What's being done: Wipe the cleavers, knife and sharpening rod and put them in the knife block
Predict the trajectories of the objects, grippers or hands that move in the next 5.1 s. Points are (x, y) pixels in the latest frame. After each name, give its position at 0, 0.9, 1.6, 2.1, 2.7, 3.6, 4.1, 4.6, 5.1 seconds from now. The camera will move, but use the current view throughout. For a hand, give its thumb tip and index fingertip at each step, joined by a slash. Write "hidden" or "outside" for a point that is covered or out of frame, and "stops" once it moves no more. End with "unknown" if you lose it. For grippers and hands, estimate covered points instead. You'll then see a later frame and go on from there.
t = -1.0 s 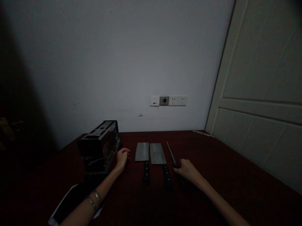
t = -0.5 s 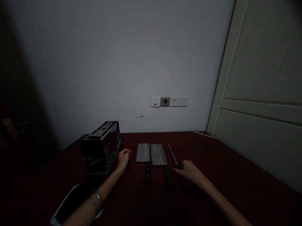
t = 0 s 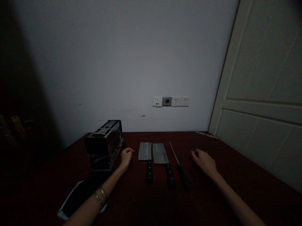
left hand: (130, 153)/(133, 152) (132, 157)/(133, 151) (132, 158)/(134, 151) (132, 158)/(134, 151) (132, 154)/(134, 153) (115, 170)/(122, 171) (148, 159)/(144, 167) (154, 158)/(148, 160) (153, 159)/(149, 160)
right hand: (192, 151)/(194, 155) (193, 158)/(194, 154) stops

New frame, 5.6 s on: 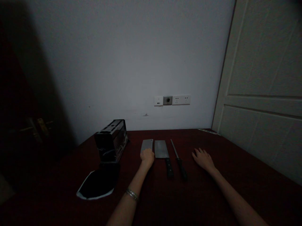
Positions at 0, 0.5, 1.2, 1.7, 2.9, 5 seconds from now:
smaller cleaver with black handle: (148, 148) (148, 141) (149, 136) (149, 135) (153, 136) (148, 132)
black cloth with white edge: (97, 185) (97, 185) (97, 185) (97, 185) (135, 183) (148, 176)
left hand: (153, 153)/(150, 153) (149, 144)/(147, 150) (148, 135)/(148, 144) (148, 132)/(147, 142) (151, 135)/(151, 144) (146, 131)/(147, 139)
right hand: (193, 153)/(195, 150) (193, 154)/(195, 150) (193, 154)/(195, 150) (141, 178)/(137, 172) (159, 193)/(149, 189) (158, 185)/(154, 183)

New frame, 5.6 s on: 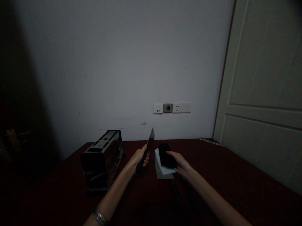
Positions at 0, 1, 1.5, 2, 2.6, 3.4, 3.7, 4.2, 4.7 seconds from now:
smaller cleaver with black handle: (149, 144) (152, 147) (153, 149) (153, 149) (154, 152) (152, 148) (151, 148) stops
black cloth with white edge: (166, 159) (158, 136) (159, 137) (158, 138) (159, 139) (156, 146) (154, 148) (154, 152) (154, 156)
left hand: (147, 144)/(148, 155) (150, 145)/(152, 157) (151, 146)/(153, 158) (152, 146)/(154, 159) (154, 148)/(156, 161) (151, 146)/(153, 158) stops
right hand: (166, 152)/(166, 154) (160, 133)/(159, 129) (160, 134)/(160, 130) (159, 136)/(159, 130) (159, 138)/(159, 133) (155, 147)/(153, 142) (154, 151)/(152, 143) (154, 156)/(151, 148) (156, 157)/(151, 156)

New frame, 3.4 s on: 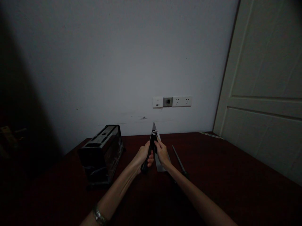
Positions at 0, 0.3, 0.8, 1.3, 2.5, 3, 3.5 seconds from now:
black cloth with white edge: (155, 140) (154, 143) (153, 146) (154, 150) (156, 155) (158, 156) (142, 185)
left hand: (150, 140)/(152, 152) (149, 140)/(152, 151) (148, 140)/(151, 150) (148, 139)/(151, 151) (148, 139)/(150, 150) (146, 137)/(148, 148) (145, 137)/(148, 147)
right hand: (155, 141)/(153, 136) (154, 145)/(152, 138) (154, 150)/(150, 143) (156, 151)/(150, 150) (159, 151)/(153, 152) (160, 148)/(156, 154) (142, 199)/(141, 190)

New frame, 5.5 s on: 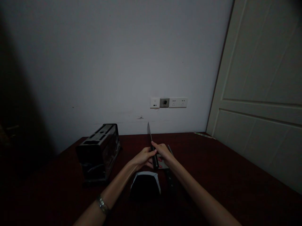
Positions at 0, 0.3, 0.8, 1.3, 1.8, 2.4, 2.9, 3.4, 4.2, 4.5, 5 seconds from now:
smaller cleaver with black handle: (151, 141) (153, 141) (157, 137) (160, 132) (158, 135) stops
black cloth with white edge: (146, 185) (146, 185) (146, 185) (146, 185) (146, 185) (147, 184) (151, 179) (141, 130) (152, 131) stops
left hand: (158, 150)/(160, 152) (160, 150)/(160, 151) (164, 153)/(161, 157) (158, 145)/(157, 158) (159, 150)/(157, 161) (160, 209)/(160, 186) (150, 182)/(157, 178) (138, 126)/(141, 127) (150, 126)/(150, 122) stops
right hand: (152, 142)/(155, 152) (154, 142)/(154, 151) (157, 138)/(154, 145) (162, 133)/(161, 139) (161, 135)/(159, 141) (161, 135)/(159, 142) stops

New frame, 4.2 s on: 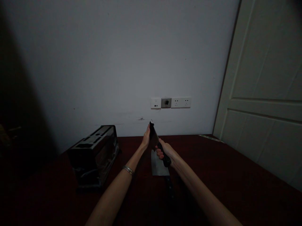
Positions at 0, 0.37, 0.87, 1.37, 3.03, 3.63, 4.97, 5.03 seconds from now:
smaller cleaver with black handle: (157, 140) (156, 140) (156, 140) (156, 139) (160, 132) (161, 129) stops
black cloth with white edge: (152, 133) (152, 134) (152, 134) (153, 133) (158, 129) (159, 131) (156, 140) (156, 140)
left hand: (149, 128)/(150, 123) (149, 127)/(152, 124) (149, 128)/(152, 124) (151, 128)/(152, 124) (158, 132)/(159, 126) (160, 137)/(161, 129) (155, 136)/(160, 140) (154, 135)/(159, 140)
right hand: (159, 139)/(156, 145) (159, 139)/(157, 145) (158, 140)/(156, 146) (159, 139)/(156, 145) (163, 133)/(161, 141) (164, 129)/(162, 139) (163, 132)/(161, 141) (163, 132)/(161, 141)

